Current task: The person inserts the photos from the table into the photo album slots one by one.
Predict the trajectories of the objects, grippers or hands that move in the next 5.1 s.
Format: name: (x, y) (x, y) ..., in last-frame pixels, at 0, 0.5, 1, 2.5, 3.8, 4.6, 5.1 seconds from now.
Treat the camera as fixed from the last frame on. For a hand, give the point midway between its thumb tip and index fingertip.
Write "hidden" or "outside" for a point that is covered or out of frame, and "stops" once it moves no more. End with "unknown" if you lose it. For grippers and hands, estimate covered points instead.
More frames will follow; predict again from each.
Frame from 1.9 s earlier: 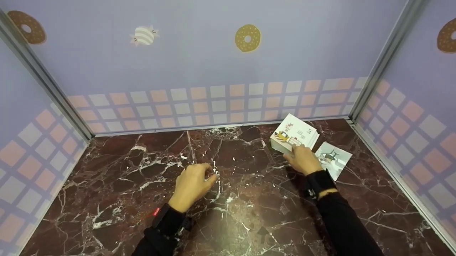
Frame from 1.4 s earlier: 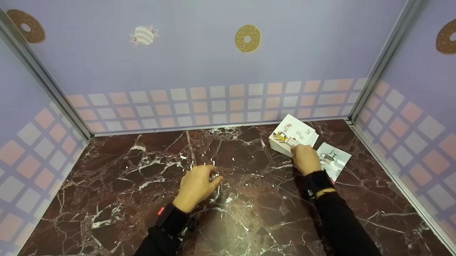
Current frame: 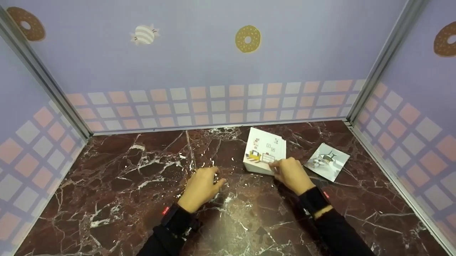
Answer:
white illustrated photo album: (265, 151) (251, 164) (241, 175) (236, 193) (238, 207) stops
left hand: (220, 174) (220, 173) (221, 183) (217, 203) (218, 220) stops
right hand: (269, 169) (258, 181) (249, 194) (256, 206) (260, 219) (340, 161) (330, 162)

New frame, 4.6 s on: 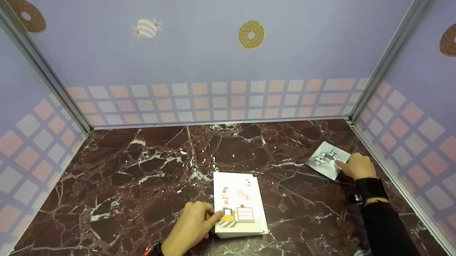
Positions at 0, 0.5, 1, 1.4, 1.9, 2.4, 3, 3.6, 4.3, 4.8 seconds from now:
light gray photo: (328, 159) (322, 158) (306, 158) stops
left hand: (219, 215) (218, 214) (219, 215) (219, 215) (219, 216) (220, 218) (223, 221) (224, 221) (230, 216) (258, 225)
right hand: (341, 160) (332, 160) (315, 158) (311, 157) (257, 171) (248, 176) (252, 181) (253, 178) (255, 172) (255, 171)

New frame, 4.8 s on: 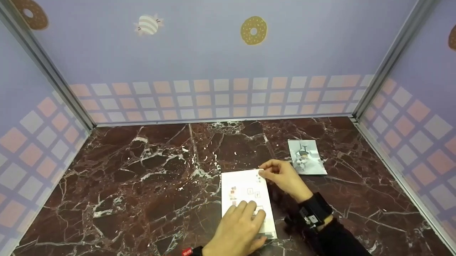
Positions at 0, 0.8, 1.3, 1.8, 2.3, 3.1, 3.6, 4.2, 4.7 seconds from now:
white illustrated photo album: (247, 204) (246, 203) (245, 202) (244, 204) (239, 205) (224, 206) (222, 207) (226, 210) (228, 210)
left hand: (260, 223) (258, 219) (254, 215) (237, 207) (206, 206) (173, 221) (176, 230) (182, 235) (184, 236)
right hand: (256, 169) (260, 178) stops

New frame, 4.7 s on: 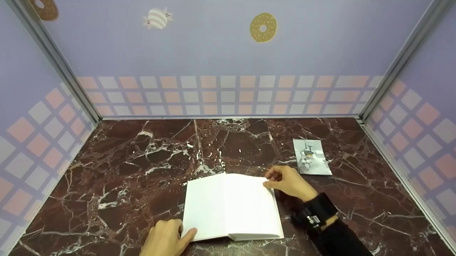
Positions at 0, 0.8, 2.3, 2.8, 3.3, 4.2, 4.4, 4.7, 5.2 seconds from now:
light gray photo: (311, 156) (311, 156) (311, 155) (312, 154) (315, 150) (289, 141) (278, 143) (261, 147) (256, 148)
left hand: (187, 230) (228, 200) (237, 202) stops
right hand: (262, 179) (285, 160) (318, 154) (322, 152) (324, 148) (299, 141) (287, 145) (271, 151) (262, 157)

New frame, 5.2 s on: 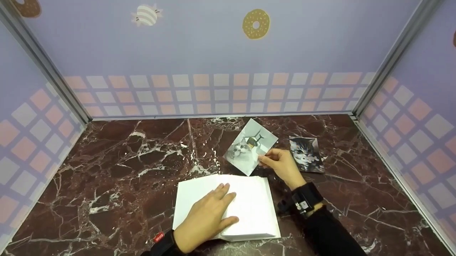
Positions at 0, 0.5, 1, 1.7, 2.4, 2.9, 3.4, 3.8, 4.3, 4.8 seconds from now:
light gray photo: (251, 147) (249, 149) (247, 154) (245, 157) (244, 159) (239, 163) (238, 164) (238, 167) (237, 171) (237, 173)
right hand: (257, 156) (255, 157) (255, 161) (254, 165) (254, 164) (250, 164) (248, 157) (249, 161) (246, 159) (239, 149)

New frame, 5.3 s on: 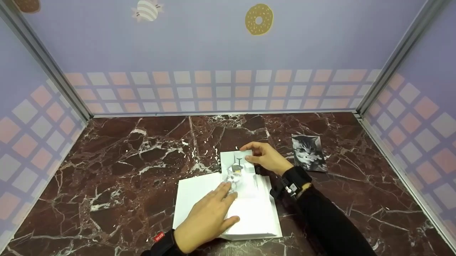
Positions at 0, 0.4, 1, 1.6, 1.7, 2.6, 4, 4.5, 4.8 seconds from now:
light gray photo: (239, 174) (239, 177) (239, 178) (239, 181) (239, 182) (239, 188) (239, 196) stops
left hand: (235, 203) (235, 204) (234, 223) stops
right hand: (240, 152) (240, 155) (240, 156) (240, 158) (239, 159) (239, 164) (236, 170) stops

